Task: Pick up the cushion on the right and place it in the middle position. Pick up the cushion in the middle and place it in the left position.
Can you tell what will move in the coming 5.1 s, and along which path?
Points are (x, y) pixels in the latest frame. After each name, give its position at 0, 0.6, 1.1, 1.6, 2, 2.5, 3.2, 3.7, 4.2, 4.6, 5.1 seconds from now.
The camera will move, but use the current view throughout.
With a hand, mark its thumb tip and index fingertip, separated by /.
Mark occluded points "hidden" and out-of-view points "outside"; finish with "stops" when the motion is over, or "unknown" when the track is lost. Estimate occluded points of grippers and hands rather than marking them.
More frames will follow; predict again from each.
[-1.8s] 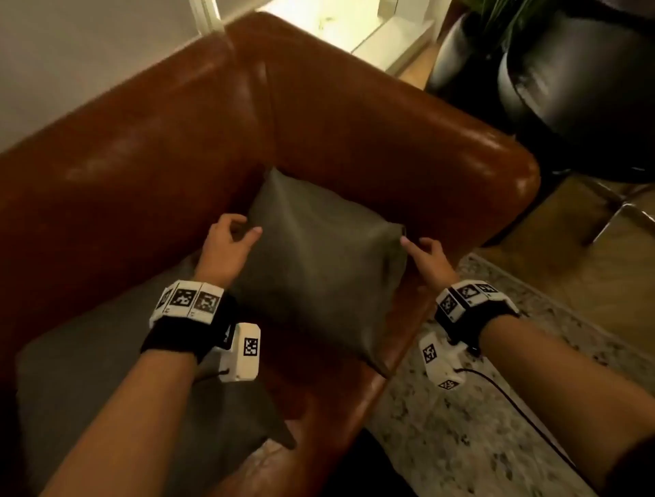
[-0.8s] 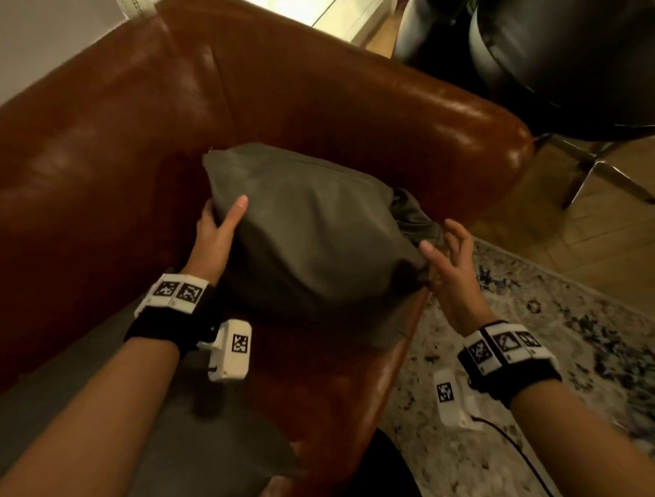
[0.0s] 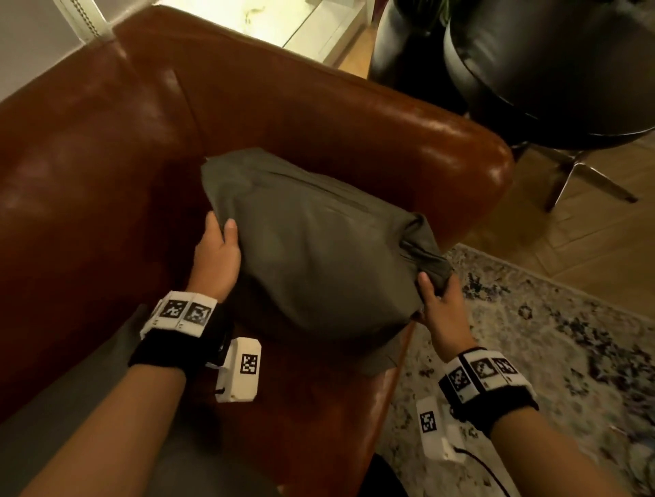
grey cushion: (321, 254) (267, 273) (267, 273) (267, 273) (267, 273) (267, 273) (267, 273) (267, 273) hidden hidden hidden
grey cushion: (87, 420) (87, 420) outside outside outside outside (57, 445) (61, 445) (71, 432) stops
left hand: (230, 216)/(228, 206) (110, 413)/(113, 400) outside outside outside outside outside outside unknown
right hand: (423, 270)/(430, 260) (279, 337)/(268, 284) outside/(173, 462) outside (34, 434)/(58, 361) (91, 351)/(114, 336) (76, 363)/(120, 332) (58, 372)/(113, 329) outside outside outside

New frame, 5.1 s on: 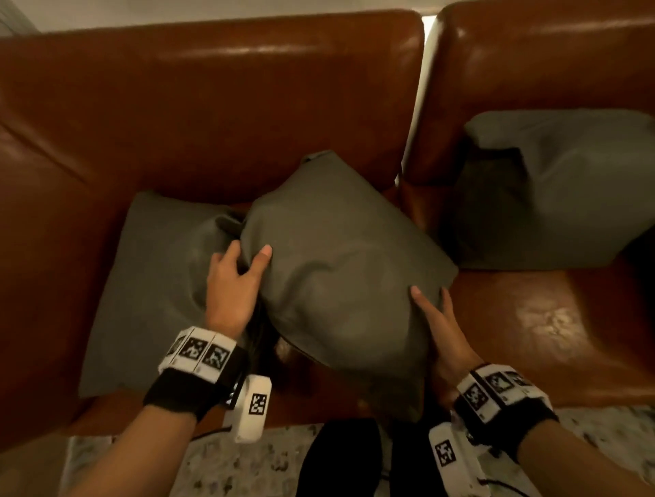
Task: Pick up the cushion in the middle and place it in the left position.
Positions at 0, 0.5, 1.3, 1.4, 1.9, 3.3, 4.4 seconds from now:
grey cushion: (348, 277) (377, 237) (350, 190) (354, 190) (320, 195) (334, 131) (334, 131)
grey cushion: (159, 292) (159, 292) (159, 292) (159, 292) (159, 292) (145, 316) (111, 290)
left hand: (269, 246)/(260, 246) (281, 211)/(252, 166) (250, 143)/(241, 147) (270, 149)/(244, 147) (240, 145)/(212, 153) (33, 441)/(39, 431) outside
right hand: (411, 285)/(436, 279) (485, 208)/(451, 221) (421, 148)/(433, 155) (426, 145)/(429, 153) (386, 132)/(388, 143) (113, 225)/(98, 211) (41, 195)/(28, 190)

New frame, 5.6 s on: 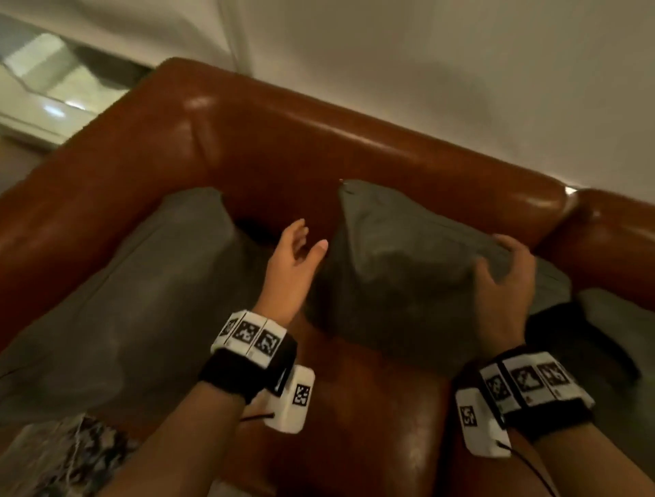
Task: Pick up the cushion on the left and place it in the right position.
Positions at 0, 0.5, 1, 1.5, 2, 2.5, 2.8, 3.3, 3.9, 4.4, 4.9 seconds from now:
grey cushion: (430, 282) (427, 279) (403, 277) (395, 279) (397, 242) stops
grey cushion: (133, 307) (133, 307) (133, 307) (133, 307) (133, 307) (195, 296) (200, 304) (188, 288) (180, 288) (171, 285) (191, 308)
left hand: (325, 240)/(303, 215) (358, 246)/(358, 250) (340, 233)/(341, 241) (334, 245)/(323, 232) (132, 317)/(140, 305) (4, 375)/(40, 374) (5, 388)/(38, 399) (183, 349)/(151, 323) (160, 313)/(111, 291) (142, 294)/(102, 282) (38, 319)/(5, 308)
right hand: (476, 257)/(497, 234) (520, 294)/(511, 299) (497, 282)/(487, 285) (496, 279)/(518, 291) (278, 221)/(271, 215) (196, 190)/(223, 201) (203, 214)/(217, 208) (158, 333)/(130, 311) (148, 302)/(129, 265) (129, 284)/(111, 254) (197, 209)/(187, 193)

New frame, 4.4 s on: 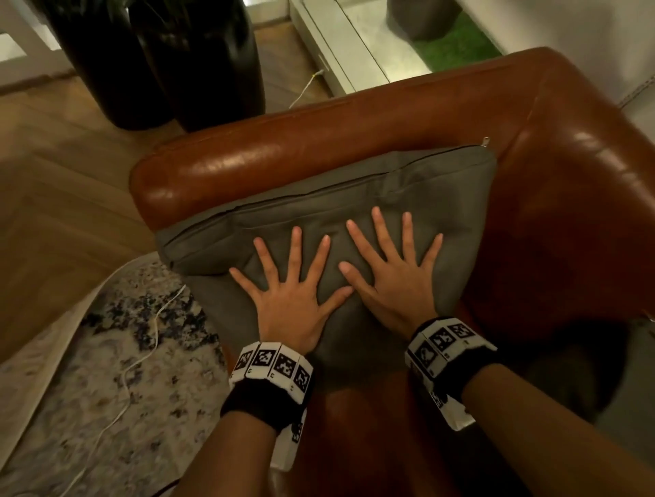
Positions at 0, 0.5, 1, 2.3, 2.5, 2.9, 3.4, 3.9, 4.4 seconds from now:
grey cushion: (333, 251) (333, 287) (330, 278) (331, 264) (333, 264) (328, 257) (333, 266) (334, 262) (339, 282)
left hand: (346, 284)/(321, 239) (266, 246)/(248, 211) (294, 287)/(275, 245) (326, 303)/(315, 253) (322, 309)/(311, 259) (329, 299)/(319, 249) (267, 343)/(253, 301) (264, 283)/(201, 282) (215, 281)/(197, 284)
right hand: (344, 266)/(351, 222) (452, 234)/(450, 207) (372, 256)/(372, 218) (418, 264)/(447, 241) (462, 294)/(490, 288) (422, 263)/(449, 251) (427, 277)/(451, 259) (404, 274)/(434, 246) (476, 219)/(452, 233)

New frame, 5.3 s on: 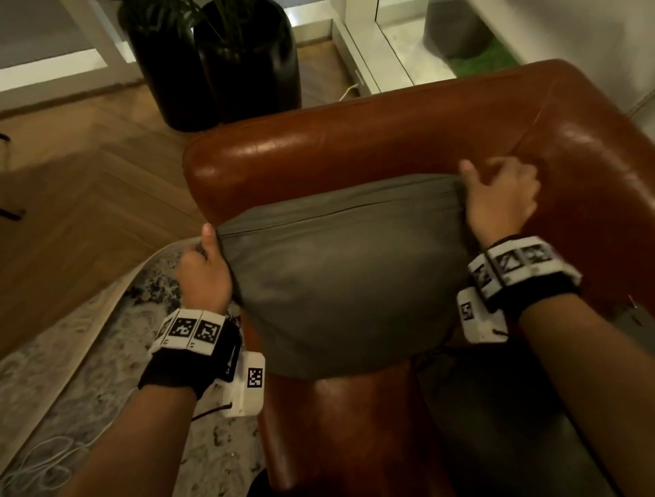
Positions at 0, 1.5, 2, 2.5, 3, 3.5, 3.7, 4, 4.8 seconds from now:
grey cushion: (346, 272) (347, 273) (349, 276) (357, 289) (360, 289) (356, 287) (356, 288) stops
left hand: (203, 223)/(219, 254) (194, 260)/(206, 266) (183, 251)/(205, 269) (201, 295)/(223, 295) (234, 231)/(228, 255) (187, 248)/(211, 272) (204, 253)/(224, 272) (216, 271)/(228, 279) (199, 268)/(225, 275)
right hand: (469, 160)/(484, 167) (486, 205)/(476, 202) (497, 207)/(486, 222) (501, 248)/(507, 251) (464, 187)/(465, 211) (523, 190)/(506, 208) (502, 209)/(481, 225) (483, 244)/(488, 247) (458, 223)/(488, 209)

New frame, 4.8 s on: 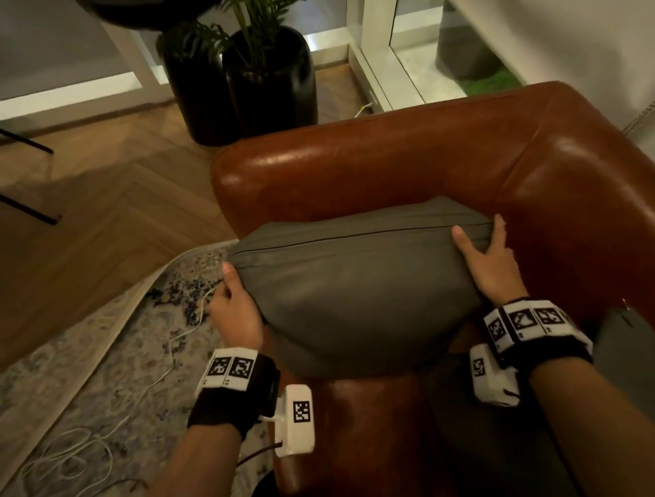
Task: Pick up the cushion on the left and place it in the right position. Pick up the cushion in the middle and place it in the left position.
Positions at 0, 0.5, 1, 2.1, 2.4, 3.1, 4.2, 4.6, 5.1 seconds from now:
grey cushion: (594, 410) (594, 410) (594, 410) (594, 410) (594, 410) (594, 410) outside (630, 480) (588, 482)
grey cushion: (358, 287) (361, 283) (367, 285) (361, 283) (362, 275) (350, 271) (418, 277) stops
left hand: (223, 261)/(244, 270) (221, 259)/(237, 263) (224, 254)/(192, 244) (227, 264)/(208, 265) (334, 279)/(312, 249) (229, 276)/(235, 275) outside outside outside
right hand: (458, 228)/(488, 216) (495, 224)/(485, 238) (492, 214)/(517, 207) (490, 227)/(492, 221) (406, 259)/(416, 231) (471, 248)/(450, 256) outside outside outside

